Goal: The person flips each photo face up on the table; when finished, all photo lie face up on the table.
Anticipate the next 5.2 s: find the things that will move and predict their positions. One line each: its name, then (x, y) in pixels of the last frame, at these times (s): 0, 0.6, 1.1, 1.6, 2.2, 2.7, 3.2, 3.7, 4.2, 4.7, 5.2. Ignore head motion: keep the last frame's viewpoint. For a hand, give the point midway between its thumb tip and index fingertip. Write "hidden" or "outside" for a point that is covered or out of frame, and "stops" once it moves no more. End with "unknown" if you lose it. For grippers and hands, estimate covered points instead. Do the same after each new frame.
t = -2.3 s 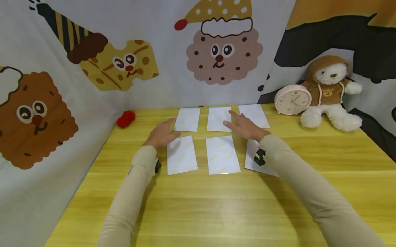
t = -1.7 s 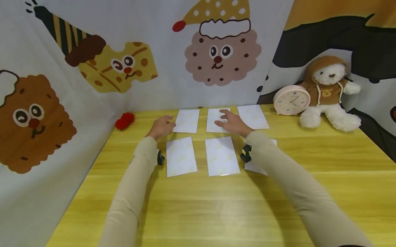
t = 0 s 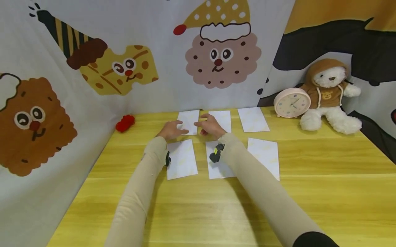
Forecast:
dark photo of a person in a gym: (188, 122) (188, 118) (191, 116) (192, 113) (192, 113) (192, 112) (190, 107) (185, 108) (188, 115) (187, 121) (187, 123)
left hand: (186, 126) (193, 126) (193, 118) (194, 115) (190, 108) (188, 107) (181, 109) (174, 112) (177, 121) (176, 126) (177, 131)
right hand: (198, 119) (201, 114) (198, 115) (195, 113) (191, 109) (189, 111) (189, 113) (193, 116) (196, 121) (196, 127) (198, 133)

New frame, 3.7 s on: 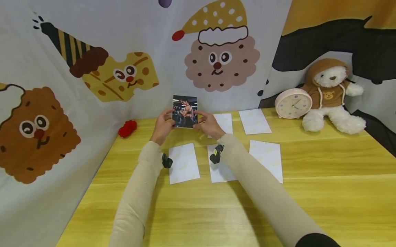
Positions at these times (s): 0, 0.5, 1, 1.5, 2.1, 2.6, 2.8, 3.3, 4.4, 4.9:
dark photo of a person in a gym: (185, 112) (188, 119) (188, 125) stops
left hand: (175, 115) (178, 125) (177, 130) (179, 134) (178, 135) (192, 122) (202, 123) (211, 124) (213, 121) (217, 121)
right hand: (194, 119) (197, 124) (197, 130) (199, 136) (195, 134) (205, 124) (217, 123) (230, 124) (218, 123) (218, 119)

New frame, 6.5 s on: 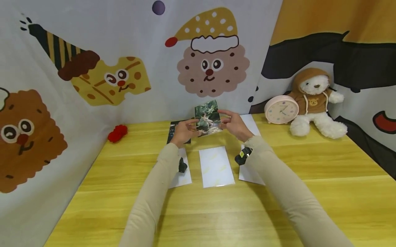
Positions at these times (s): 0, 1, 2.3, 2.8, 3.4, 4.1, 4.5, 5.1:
green forest photo: (208, 118) (209, 122) (209, 129) stops
left hand: (201, 126) (201, 129) (202, 138) (202, 140) (222, 120) (237, 123) (240, 128) (244, 128)
right hand: (219, 118) (218, 124) (219, 132) (218, 131) (240, 120) (257, 122) (258, 120) (258, 113)

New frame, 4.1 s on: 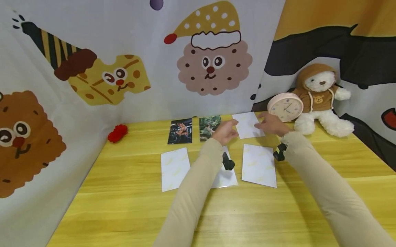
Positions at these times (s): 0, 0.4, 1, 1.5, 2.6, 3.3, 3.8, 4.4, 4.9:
photo of a motorcycle rider: (248, 125) (249, 125) (250, 123) (248, 121) (241, 116) (245, 122) (246, 126) stops
left hand: (239, 122) (243, 127) (247, 127) (250, 116) (232, 119) (235, 131) (238, 133) (208, 126) (165, 147)
right hand: (259, 121) (261, 118) (261, 111) (254, 112) (252, 120) (255, 125) (256, 128) (255, 128) (242, 115)

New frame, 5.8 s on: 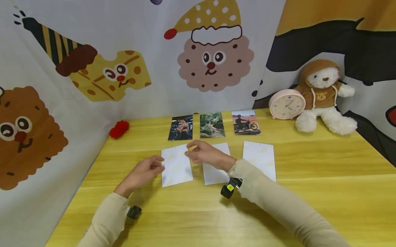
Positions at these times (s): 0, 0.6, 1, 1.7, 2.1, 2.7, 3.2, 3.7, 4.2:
photo of a woman in a suit: (177, 165) (175, 164) (173, 160) (173, 158) (175, 158) (172, 150) (171, 151) (173, 158) (176, 162)
left hand: (166, 165) (170, 167) (175, 166) (176, 153) (173, 146) (160, 145) (157, 151) (161, 164) (165, 170)
right hand: (187, 150) (189, 147) (187, 145) (177, 148) (173, 148) (174, 151) (181, 149) (182, 156) (184, 161)

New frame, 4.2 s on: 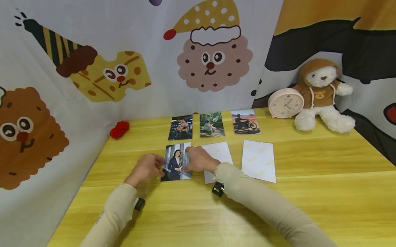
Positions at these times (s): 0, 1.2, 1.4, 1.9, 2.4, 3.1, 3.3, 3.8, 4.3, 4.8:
photo of a boy in a sunset field: (218, 161) (218, 161) (218, 161) (218, 163) (217, 161) (212, 157) (212, 157) (209, 158) (202, 142) (210, 144)
left hand: (165, 169) (194, 168) (203, 171) (209, 164) (211, 164) (216, 148) (214, 146) (205, 140) (188, 135) (198, 150)
right hand: (184, 161) (212, 152) (223, 152) (227, 151) (231, 142) (222, 141) (215, 142) (206, 145) (211, 143) (220, 144)

